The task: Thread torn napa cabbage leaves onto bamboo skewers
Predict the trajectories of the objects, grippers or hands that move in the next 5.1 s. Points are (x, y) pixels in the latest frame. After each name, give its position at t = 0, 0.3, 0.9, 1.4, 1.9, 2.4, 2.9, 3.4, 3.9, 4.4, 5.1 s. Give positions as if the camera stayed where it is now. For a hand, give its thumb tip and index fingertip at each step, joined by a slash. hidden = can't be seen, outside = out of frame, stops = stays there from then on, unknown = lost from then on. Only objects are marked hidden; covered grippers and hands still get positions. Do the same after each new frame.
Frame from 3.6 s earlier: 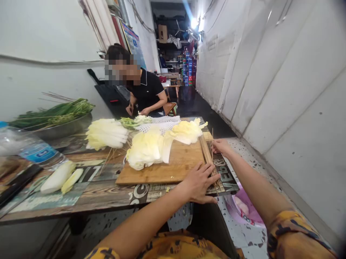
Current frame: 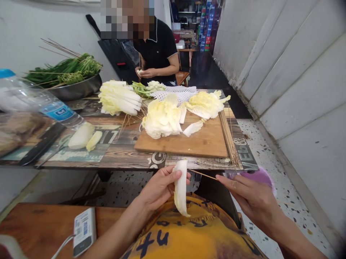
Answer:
bamboo skewer: (205, 175) (206, 176) (206, 177) (207, 178) (207, 179) (207, 182) (206, 183) (203, 177) (207, 171) (227, 161) (218, 164)
long pale cabbage leaf: (181, 187) (182, 187) (182, 187) (182, 188) (184, 186) (186, 188) (191, 191) (189, 183) (206, 181) (224, 174) (218, 174)
small torn cabbage leaf: (193, 128) (193, 128) (193, 128) (193, 128) (193, 128) (193, 128) (193, 128) (193, 128) (193, 128) (196, 127) (182, 149)
left hand: (184, 172)/(186, 173) (186, 172)/(187, 174) (187, 173)/(188, 175) (188, 174)/(189, 175) (188, 176)/(191, 179) (192, 180)/(194, 184) (197, 183)/(198, 186) (194, 177)/(195, 182) (214, 182)/(215, 186) (192, 132)/(192, 132) (183, 140)/(184, 133)
right hand: (232, 187)/(216, 177) (231, 188)/(216, 178) (233, 190)/(217, 179) (234, 191)/(218, 180) (235, 191)/(218, 180) (233, 191)/(217, 185) (228, 192)/(213, 186) (221, 185)/(210, 185) (222, 180)/(213, 183) (243, 182)/(234, 178) (233, 179)/(224, 174)

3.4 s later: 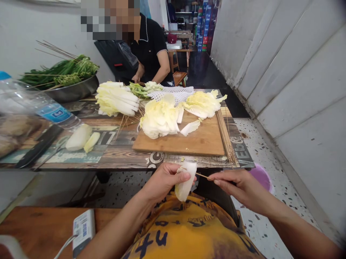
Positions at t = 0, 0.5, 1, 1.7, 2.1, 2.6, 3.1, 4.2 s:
bamboo skewer: (200, 175) (203, 169) (223, 159) (215, 162) (209, 168) stops
long pale cabbage leaf: (185, 181) (203, 179) (220, 172) (215, 172) (211, 178) (211, 178) (211, 179) (211, 182)
small torn cabbage leaf: (190, 127) (190, 127) (193, 126) (180, 148) (177, 160) (178, 160) (178, 162) (182, 162)
left hand: (190, 175)/(191, 180) (210, 179)/(211, 183) (189, 131)/(189, 132) (179, 140)/(180, 132) (180, 152)/(184, 150) (182, 155)/(185, 155) (183, 156)/(186, 157) (187, 160)/(190, 167)
right hand: (217, 183)/(206, 182) (218, 177)/(209, 180) (238, 179)/(230, 175) (229, 176)/(220, 171) (226, 180)/(216, 177) (224, 180)/(214, 176) (225, 181)/(214, 176) (226, 183)/(214, 179)

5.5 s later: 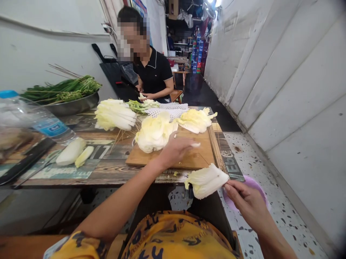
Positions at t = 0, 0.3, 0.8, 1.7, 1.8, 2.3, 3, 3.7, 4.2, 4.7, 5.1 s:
bamboo skewer: (213, 169) (209, 176) (203, 178) (202, 179) (202, 179) (203, 183) (204, 183) (204, 183) (204, 183) (205, 186) (203, 187)
long pale cabbage leaf: (212, 185) (210, 190) (204, 192) (204, 194) (205, 194) (205, 198) (206, 200) (206, 199) (207, 200) (207, 202) (205, 205)
small torn cabbage leaf: (202, 176) (198, 182) (193, 183) (193, 186) (193, 186) (193, 189) (193, 191) (193, 191) (193, 192) (194, 193) (192, 195)
narrow cabbage leaf: (189, 145) (174, 162) (171, 172) (170, 176) (170, 176) (171, 177) (171, 176) (171, 178) (171, 178) (172, 179) (175, 181)
left hand: (190, 146)/(195, 147) (178, 157)/(180, 158) (175, 162)/(177, 170) (176, 165)/(177, 172) (175, 165)/(176, 172) (177, 167)/(177, 175) (176, 165)/(177, 173) (176, 166)/(177, 175) (175, 166)/(176, 175) (178, 168)/(179, 178) (182, 173)/(183, 182)
right hand: (225, 187)/(218, 183) (224, 193)/(215, 188) (216, 192)/(207, 188) (217, 193)/(207, 191) (217, 194)/(208, 190) (218, 195)/(207, 191) (219, 198)/(209, 194) (220, 199)/(209, 194) (220, 199)/(209, 195) (220, 200)/(208, 195) (217, 198)/(207, 197)

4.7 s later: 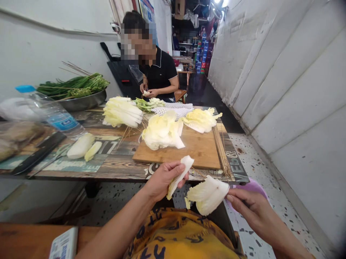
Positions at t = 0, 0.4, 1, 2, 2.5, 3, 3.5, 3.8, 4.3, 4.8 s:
bamboo skewer: (211, 183) (210, 184) (210, 180) (211, 181) (211, 184) (206, 182) (209, 172) (213, 173) (215, 173) (209, 172)
long pale cabbage leaf: (214, 199) (212, 202) (212, 197) (214, 199) (214, 202) (208, 197) (209, 185) (213, 185) (214, 188) (208, 192)
small torn cabbage leaf: (201, 190) (199, 192) (199, 188) (200, 190) (200, 193) (196, 191) (199, 177) (202, 177) (203, 180) (197, 184)
narrow cabbage leaf: (181, 175) (183, 177) (178, 175) (179, 176) (181, 177) (189, 179) (193, 167) (197, 168) (197, 169) (192, 171)
wide-stemmed cabbage leaf: (178, 141) (178, 141) (178, 141) (178, 141) (178, 141) (178, 141) (178, 141) (177, 139) (181, 156) (176, 173)
left hand: (186, 165)/(186, 175) (190, 170)/(190, 179) (183, 163)/(184, 170) (185, 165)/(184, 174) (188, 168)/(189, 180) (194, 175)/(191, 188) (176, 156)/(181, 151) (179, 145)/(185, 146) (179, 156)/(184, 149) (180, 157)/(181, 158)
right hand: (227, 198)/(214, 193) (224, 196)/(214, 195) (225, 194)/(214, 191) (228, 197)/(215, 193) (226, 198)/(214, 196) (219, 194)/(207, 192) (221, 185)/(214, 184) (225, 187)/(217, 187) (228, 187)/(220, 187) (220, 184)/(218, 192)

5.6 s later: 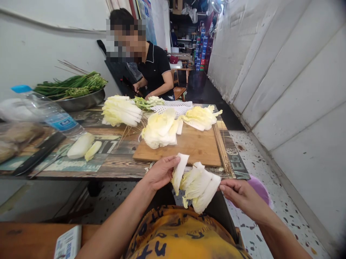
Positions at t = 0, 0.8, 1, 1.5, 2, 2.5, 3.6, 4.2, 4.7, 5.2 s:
bamboo skewer: (207, 175) (207, 176) (207, 177) (217, 178) (220, 180) (217, 178) (222, 177) (211, 171) (205, 177) (205, 177)
long pale cabbage leaf: (208, 194) (209, 197) (209, 197) (217, 197) (219, 198) (216, 195) (221, 194) (210, 186) (208, 194) (207, 195)
small torn cabbage leaf: (197, 185) (198, 187) (198, 188) (205, 188) (207, 191) (203, 188) (209, 185) (200, 178) (198, 187) (196, 188)
narrow cabbage leaf: (191, 175) (192, 177) (192, 178) (199, 177) (199, 179) (197, 176) (203, 174) (194, 168) (191, 177) (190, 178)
wide-stemmed cabbage leaf: (179, 172) (178, 173) (179, 173) (190, 157) (188, 132) (183, 134) (193, 138) stops
slim white cabbage leaf: (180, 126) (180, 126) (180, 126) (180, 126) hidden hidden (180, 126) (166, 142) (179, 174) (177, 173)
left hand: (183, 159)/(184, 160) (183, 161)/(185, 161) (183, 161)/(186, 162) (190, 155)/(190, 153) (191, 140)/(195, 140) (182, 141)/(185, 141) (184, 120)/(185, 123) (155, 129)/(157, 132) (182, 160)/(183, 166) (180, 161)/(182, 166)
right hand: (219, 186)/(215, 192) (220, 188)/(218, 197) (221, 188)/(221, 198) (231, 189)/(230, 199) (232, 191)/(228, 200) (228, 189)/(222, 195) (234, 188)/(226, 194) (223, 181)/(216, 184) (217, 186)/(214, 195) (217, 187)/(212, 193)

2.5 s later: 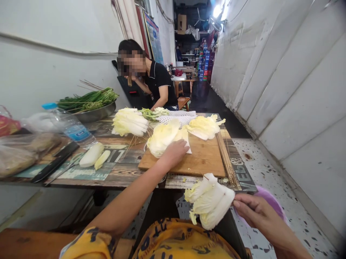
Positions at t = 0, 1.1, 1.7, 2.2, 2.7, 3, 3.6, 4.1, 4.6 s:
bamboo skewer: (221, 190) (227, 190) (215, 182) (209, 189) (209, 189) (209, 190) stops
long pale cabbage leaf: (220, 209) (226, 208) (214, 198) (212, 207) (211, 208) (212, 210) stops
small torn cabbage leaf: (207, 200) (213, 198) (203, 189) (201, 199) (200, 200) (200, 201) stops
narrow cabbage leaf: (200, 188) (206, 185) (197, 179) (194, 188) (193, 190) stops
wide-stemmed cabbage leaf: (186, 144) (196, 148) stops
slim white cabbage leaf: hidden (183, 136) (169, 153) (182, 185) stops
left hand: (185, 150)/(188, 151) (187, 130)/(188, 134) (160, 140)/(162, 142) (185, 170)/(186, 176) (184, 171)/(185, 176) (184, 172)/(186, 175) (186, 172)/(189, 176) stops
right hand: (232, 202)/(227, 209) (239, 202)/(231, 208) (227, 193)/(220, 197) (221, 199)/(218, 208) (221, 200)/(217, 207) (222, 201)/(218, 208) stops

